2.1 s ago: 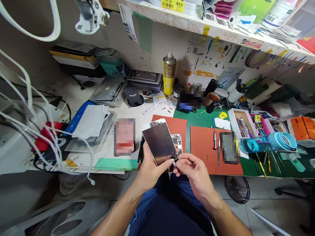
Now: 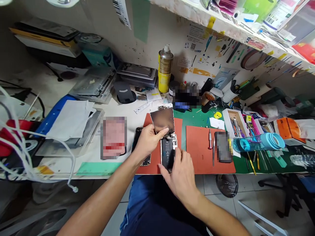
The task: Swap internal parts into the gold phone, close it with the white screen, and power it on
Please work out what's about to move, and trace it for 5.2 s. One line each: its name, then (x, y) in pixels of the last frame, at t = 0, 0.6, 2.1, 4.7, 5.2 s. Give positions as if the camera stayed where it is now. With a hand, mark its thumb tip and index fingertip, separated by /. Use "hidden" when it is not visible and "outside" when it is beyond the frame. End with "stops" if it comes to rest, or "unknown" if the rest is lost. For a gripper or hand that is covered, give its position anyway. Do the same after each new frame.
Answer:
white phone screen assembly: (163, 121) (169, 128) hidden (174, 127) (174, 126)
left hand: (170, 129)/(168, 128) (173, 134)/(173, 135) unknown
right hand: (163, 162)/(176, 147) (184, 146)/(185, 149) (172, 138)/(177, 139) stops

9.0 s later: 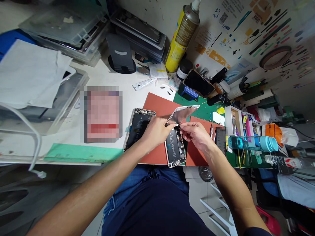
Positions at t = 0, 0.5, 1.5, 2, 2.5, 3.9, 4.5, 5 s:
right hand: (180, 126)/(181, 129) (178, 129)/(180, 130) (177, 130)/(181, 129) (177, 130)/(180, 131) (174, 130)/(180, 131) (177, 130)/(179, 131) (175, 129)/(179, 130) (179, 130)/(180, 131)

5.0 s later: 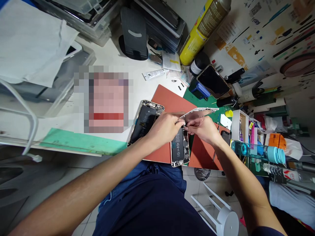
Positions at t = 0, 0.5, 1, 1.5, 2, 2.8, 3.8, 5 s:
left hand: (183, 120)/(181, 131) (183, 120)/(181, 130) (183, 121)/(181, 130) (183, 121)/(184, 129) (183, 121)/(183, 128) (183, 121)/(182, 128) (182, 122)/(187, 124) (183, 124)/(188, 123)

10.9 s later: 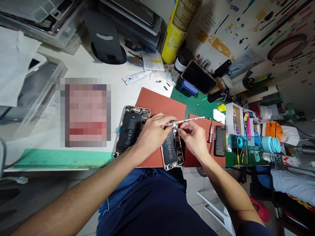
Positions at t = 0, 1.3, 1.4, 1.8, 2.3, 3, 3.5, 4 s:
right hand: (178, 129)/(180, 130) (178, 129)/(180, 131) (178, 129)/(180, 131) (177, 129)/(181, 132) (177, 128)/(181, 131) (178, 129)/(182, 131) (182, 131)/(182, 133) (181, 147)/(179, 149)

